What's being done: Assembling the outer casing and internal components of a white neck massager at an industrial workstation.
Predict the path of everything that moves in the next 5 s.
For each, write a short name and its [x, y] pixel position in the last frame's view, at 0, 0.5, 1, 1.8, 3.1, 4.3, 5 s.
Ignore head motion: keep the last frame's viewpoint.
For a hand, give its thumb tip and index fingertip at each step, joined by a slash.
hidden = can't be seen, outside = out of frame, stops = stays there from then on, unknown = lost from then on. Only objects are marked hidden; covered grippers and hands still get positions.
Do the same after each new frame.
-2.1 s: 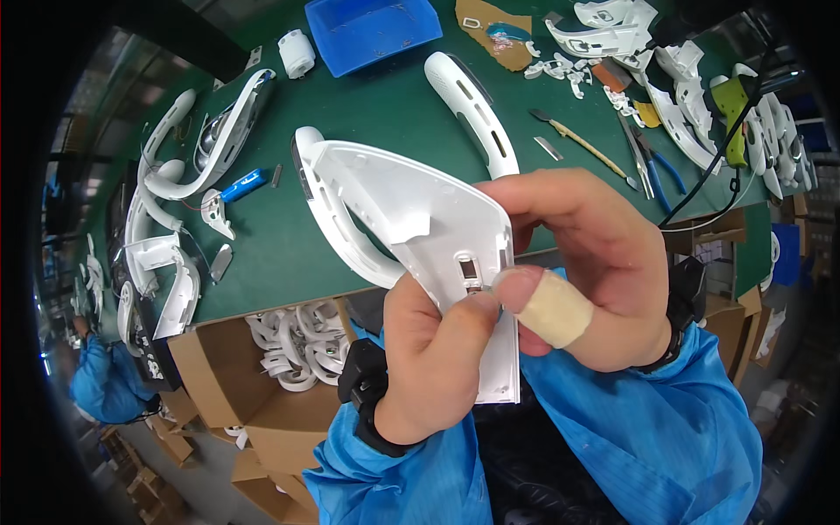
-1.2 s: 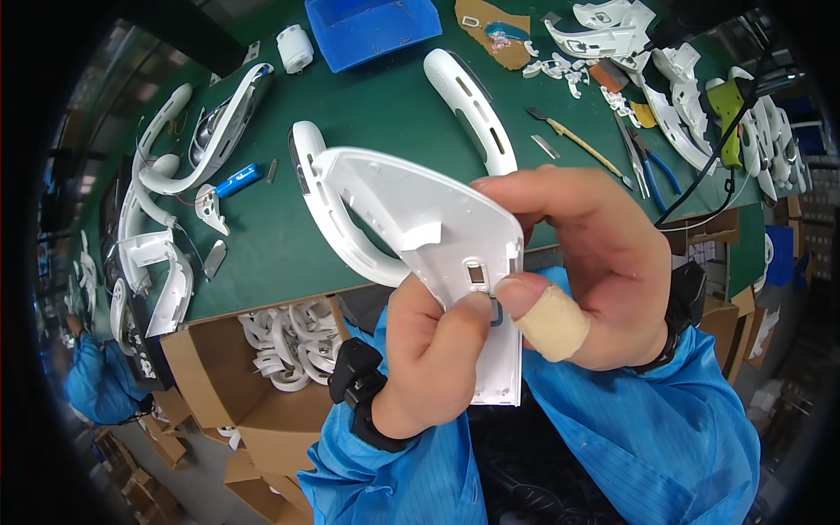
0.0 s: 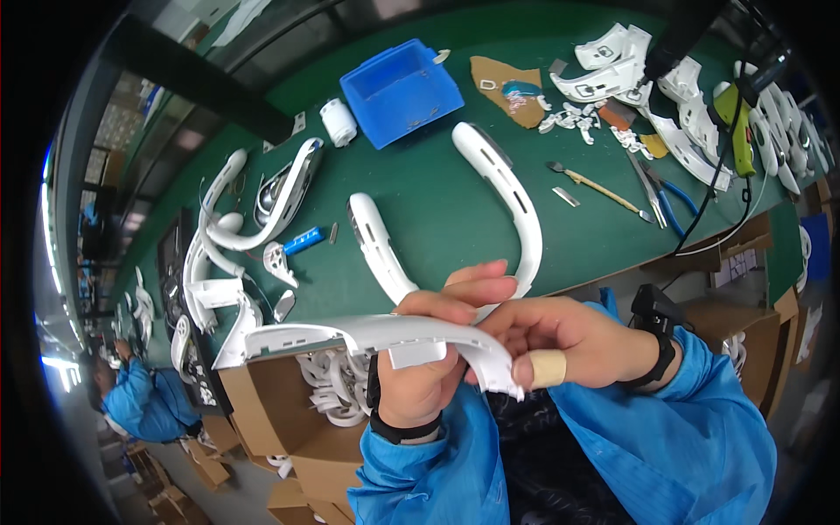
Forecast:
white curved outer cover with button panel: [400, 335] [607, 139] [597, 129] [581, 136] [515, 130] [553, 51] [417, 195]
white U-shaped neck massager body: [488, 308] [507, 288] [388, 270] [359, 332] [389, 331] [401, 328] [411, 315]
left hand: [446, 358]/[468, 303] [537, 281]/[503, 248] [409, 328]/[376, 233] [496, 378]/[481, 349] [300, 433]/[356, 249] [375, 363]/[340, 256] [322, 368]/[389, 184]
right hand: [510, 373]/[473, 353] [617, 244]/[607, 198] [623, 249]/[600, 203] [609, 287]/[585, 220] [626, 231]/[507, 234] [601, 341]/[559, 209] [549, 325]/[536, 210]

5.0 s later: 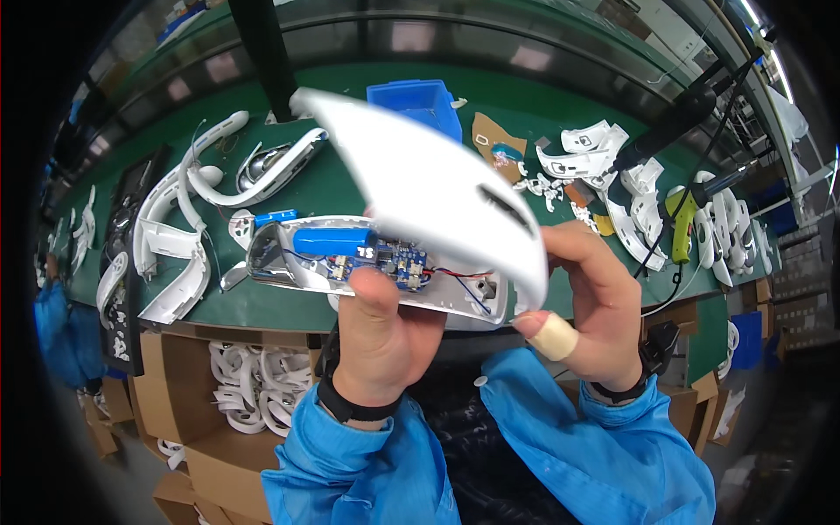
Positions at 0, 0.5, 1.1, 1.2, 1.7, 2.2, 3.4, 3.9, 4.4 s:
white curved outer cover with button panel: [440, 197] [394, 245] [388, 242] [383, 244] [381, 253] [377, 238] [386, 198] [374, 203] [393, 210]
white U-shaped neck massager body: [420, 282] [430, 309] [444, 321] [439, 326] [436, 331] [439, 331] [445, 291] [442, 299] [470, 311]
left hand: [359, 290]/[418, 182] [394, 333]/[443, 196] [382, 309]/[435, 190] [376, 320]/[433, 190] [330, 341]/[395, 179] [311, 316]/[394, 165] [339, 279]/[394, 167] [294, 270]/[383, 157] [321, 285]/[413, 167]
right hand: [516, 323]/[525, 233] [488, 329]/[500, 246] [487, 222]/[474, 252] [487, 220]/[470, 252] [471, 226]/[435, 272] [476, 244]/[450, 271] [495, 269]/[454, 210] [490, 272]/[442, 220] [519, 189]/[442, 263]

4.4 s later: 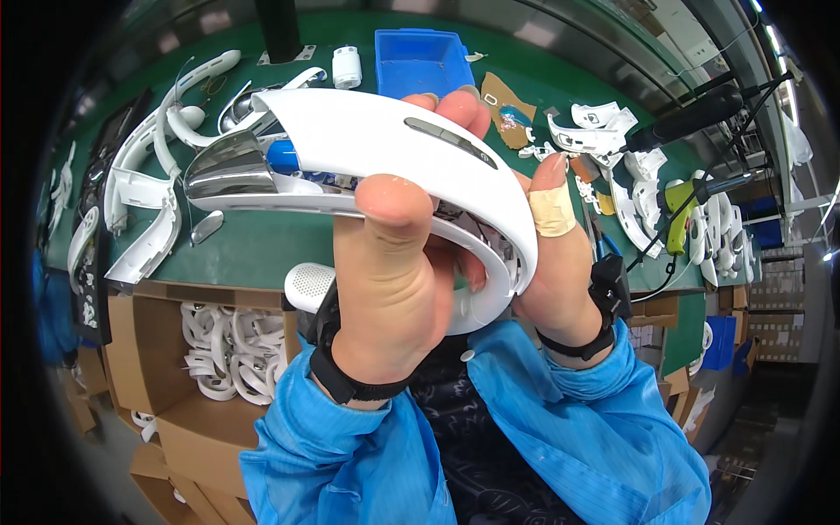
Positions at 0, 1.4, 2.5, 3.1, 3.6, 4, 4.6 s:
white curved outer cover with button panel: [407, 147] [436, 205] [440, 215] [449, 234] [409, 301] [405, 298] [405, 318]
white U-shaped neck massager body: [496, 273] [507, 307] [505, 311] [517, 285] [487, 326] [486, 327] [487, 344]
left hand: [328, 214]/[435, 103] [367, 226]/[402, 139] [379, 247]/[432, 148] [372, 269]/[412, 134] [317, 257]/[383, 182] [337, 263]/[336, 173] [361, 260]/[327, 167]
right hand: [558, 143]/[458, 216] [527, 185]/[477, 254] [537, 208]/[482, 256] [525, 281]/[516, 290] [442, 381]/[486, 332] [443, 370]/[495, 334] [444, 381]/[482, 340]

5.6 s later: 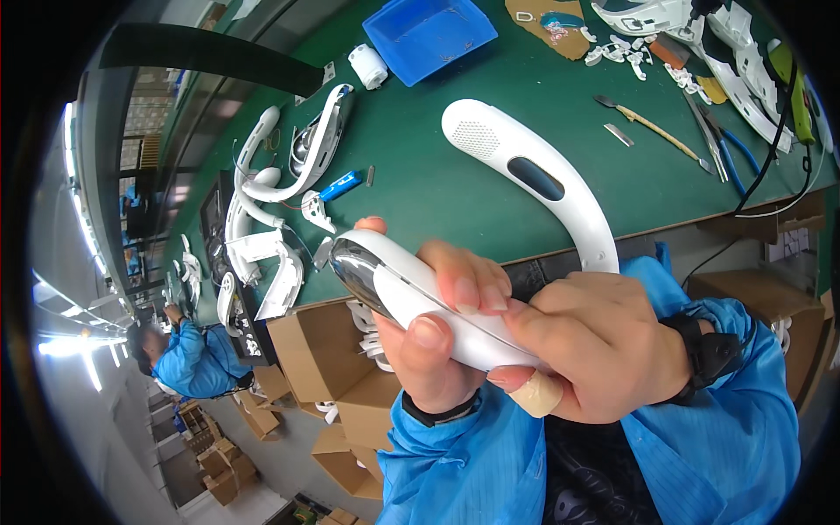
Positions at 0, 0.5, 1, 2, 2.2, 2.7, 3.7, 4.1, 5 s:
white curved outer cover with button panel: [462, 339] [455, 281] [529, 201] [494, 222] [516, 229] [458, 193] [426, 269] [471, 289] [471, 270]
white U-shaped neck massager body: [525, 348] [572, 300] [609, 328] [570, 299] [579, 304] [566, 268] [548, 396] [542, 404] [550, 386]
left hand: [415, 337]/[366, 213] [310, 252]/[345, 157] [345, 125]/[398, 118] [312, 209]/[326, 172] [343, 216]/[332, 174] [233, 219]/[285, 178] [264, 363]/[303, 251] [305, 402]/[306, 285] [271, 372]/[294, 277]
right hand: [501, 375]/[520, 328] [523, 351]/[522, 261] [633, 234]/[574, 219] [500, 270]/[530, 132] [496, 273]/[531, 138] [525, 257]/[535, 135] [490, 330]/[480, 208] [469, 341]/[482, 239] [485, 322]/[479, 230]

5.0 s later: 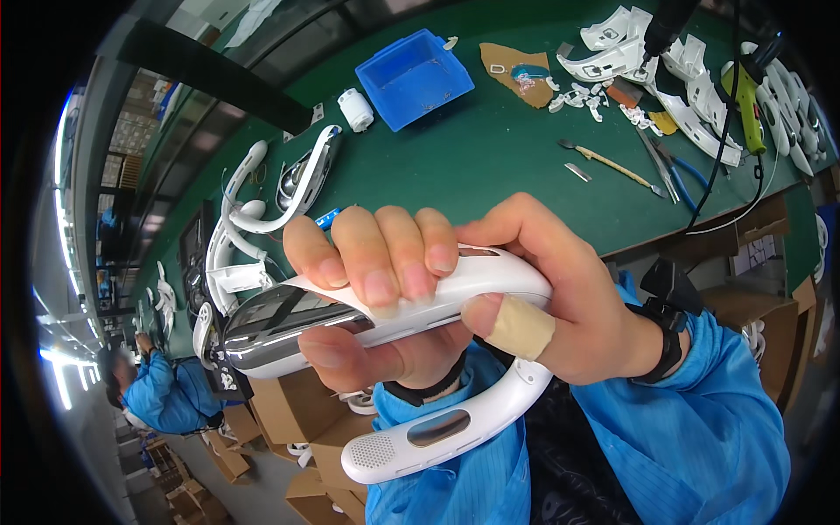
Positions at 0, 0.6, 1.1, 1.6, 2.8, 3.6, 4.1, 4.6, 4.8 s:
white curved outer cover with button panel: [459, 278] [451, 305] [417, 353] [419, 285] [396, 309] [412, 90] [430, 190] [506, 195] [530, 186]
white U-shaped neck massager body: [532, 367] [538, 379] [536, 406] [526, 379] [501, 389] [531, 195] [307, 244] [379, 184] [410, 167]
left hand: [285, 368]/[313, 282] [315, 451]/[326, 328] [335, 455]/[360, 318] [255, 363]/[307, 288] [253, 396]/[299, 311] [344, 345]/[316, 303] [322, 322]/[287, 265] [351, 276]/[367, 224] [359, 254]/[383, 207]
right hand: [471, 323]/[462, 252] [472, 351]/[469, 265] [476, 366]/[474, 281] [468, 346]/[458, 250] [448, 324]/[461, 288] [476, 213]/[479, 137] [528, 213]/[529, 124] [550, 266]/[516, 160] [557, 240]/[538, 157]

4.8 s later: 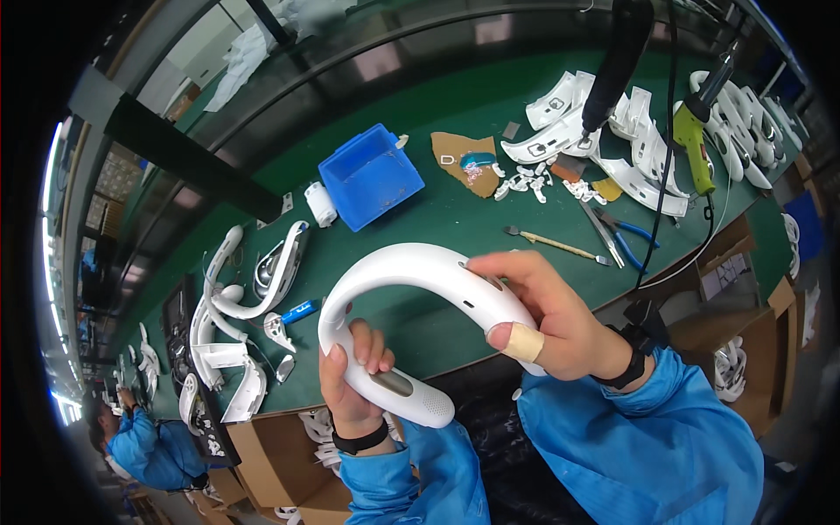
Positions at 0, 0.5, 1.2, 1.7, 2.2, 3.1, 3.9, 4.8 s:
white curved outer cover with button panel: [470, 285] [445, 332] [441, 381] [440, 378] [438, 378] [448, 407] [448, 408] [441, 340]
white U-shaped neck massager body: [367, 276] [346, 307] [342, 341] [340, 337] [341, 328] [331, 371] [325, 374] [325, 330]
left hand: [331, 348]/[349, 303] [312, 366]/[336, 320] [303, 385]/[329, 329] [298, 386]/[323, 334] [313, 373]/[341, 329] [295, 383]/[306, 331] [295, 386]/[302, 340] [301, 393]/[317, 346]
right hand: [491, 333]/[472, 264] [479, 385]/[470, 292] [461, 369]/[448, 385] [454, 354]/[432, 388] [459, 358]/[419, 378] [468, 389]/[448, 413] [465, 407]/[433, 400] [471, 395]/[441, 323]

